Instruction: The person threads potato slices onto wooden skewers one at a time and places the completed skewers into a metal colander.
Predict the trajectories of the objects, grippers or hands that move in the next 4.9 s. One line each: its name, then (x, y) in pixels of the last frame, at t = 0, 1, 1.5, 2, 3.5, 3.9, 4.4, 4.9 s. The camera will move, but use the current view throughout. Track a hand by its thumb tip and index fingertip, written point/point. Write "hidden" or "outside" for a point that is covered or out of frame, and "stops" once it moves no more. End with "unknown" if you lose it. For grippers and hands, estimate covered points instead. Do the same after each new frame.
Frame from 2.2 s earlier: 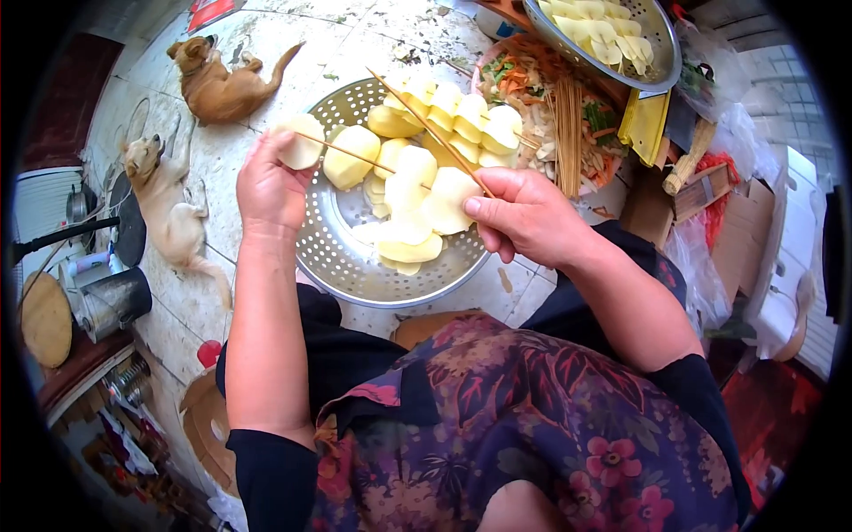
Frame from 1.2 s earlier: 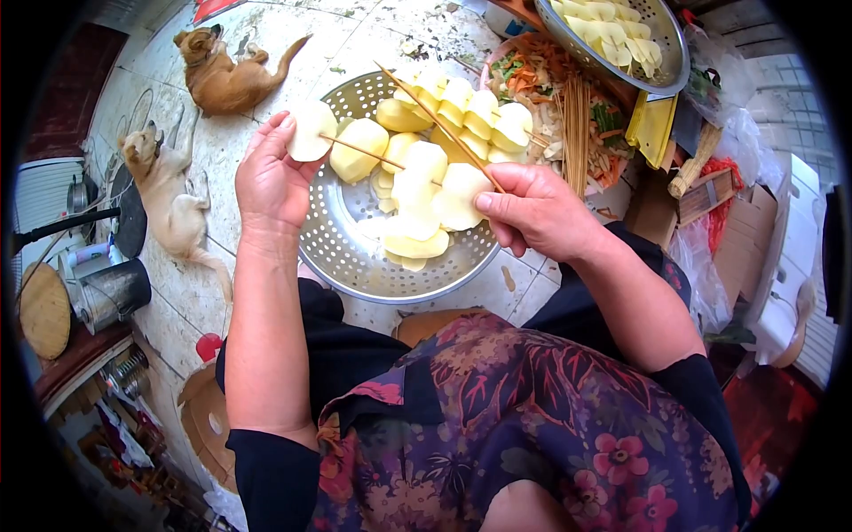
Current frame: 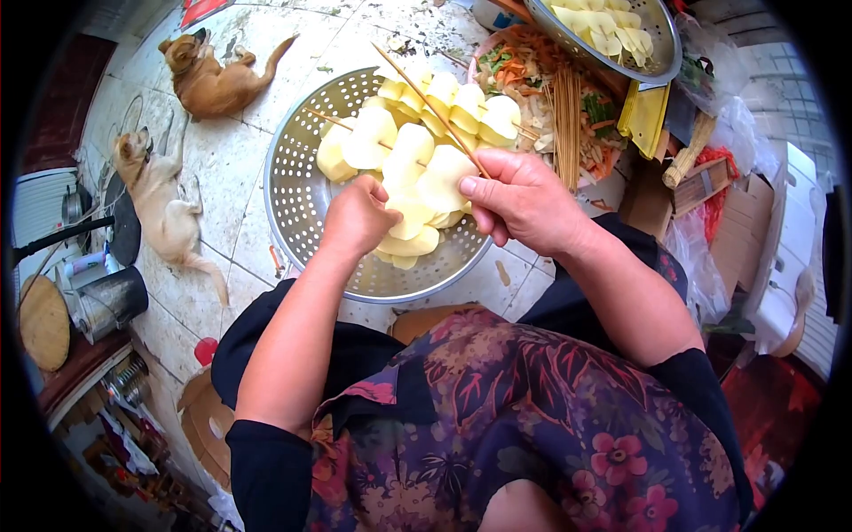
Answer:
wooden skewer with potato slices: (399, 152) (385, 165) (384, 169) (396, 150) (413, 139) (415, 143) (412, 144) (423, 140)
bare wooden skewer: (433, 110) (424, 121) (421, 127) (435, 106) (451, 93) (453, 99) (450, 98) (461, 97)
potato slice: (370, 137) (360, 156) (361, 157) (374, 138) (388, 127) (389, 131) (388, 130) (397, 126)
potato slice: hidden (292, 132) (304, 132) (342, 124) (355, 109) (358, 116) (355, 116) (365, 110)
left hand: (396, 214)/(378, 200) (262, 124)/(273, 112) (276, 126)/(289, 119) (321, 137)/(330, 132) (406, 196)/(382, 191) (369, 146)/(359, 135) (429, 165)/(421, 149) (456, 174)/(451, 152)
right hand: (463, 182)/(465, 202) (462, 195)/(465, 214) (460, 198)/(464, 219) (465, 179)/(461, 198) (479, 169)/(472, 188) (483, 178)/(478, 195) (482, 176)/(477, 196) (491, 177)/(482, 194)

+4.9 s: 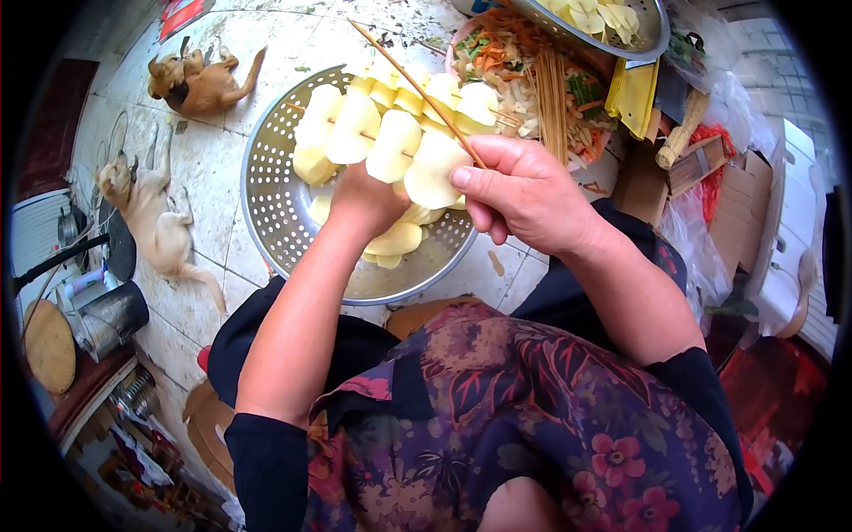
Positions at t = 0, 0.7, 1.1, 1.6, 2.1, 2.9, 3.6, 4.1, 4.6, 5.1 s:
wooden skewer with potato slices: (381, 141) (379, 141) (382, 142) (385, 134) (356, 156) (357, 163) (364, 164) (360, 153) stops
bare wooden skewer: (418, 90) (417, 90) (419, 92) (429, 83) (400, 95) (394, 111) (395, 122) (395, 107) (402, 99) (395, 108)
potato slice: (353, 129) (350, 127) (353, 130) (357, 119) (332, 146) (333, 154) (340, 153) (336, 139) (340, 135) (355, 143)
potato slice: (318, 116) (318, 114) (321, 117) (320, 107) (288, 135) (292, 142) (311, 136) (309, 124) (315, 119) (321, 125)
potato slice: hidden hidden hidden hidden (244, 119) (264, 128) (294, 126) (291, 110) stops
left hand: (431, 169)/(425, 146) (383, 144)/(374, 128) (424, 164)/(422, 139) (325, 131)/(335, 121) (231, 124)/(227, 110) (237, 125)/(245, 110) (269, 120)/(285, 115) (297, 117)/(287, 101) (313, 120)/(302, 103) (336, 134)/(348, 120)
right hand: (457, 174)/(449, 192) (453, 173)/(449, 191) (458, 175)/(449, 194) (465, 170)/(461, 192) (446, 185)/(453, 207) (440, 195)/(447, 212) (436, 203)/(440, 214) (432, 189)/(433, 207) (436, 185)/(429, 199) (431, 196)/(424, 205)

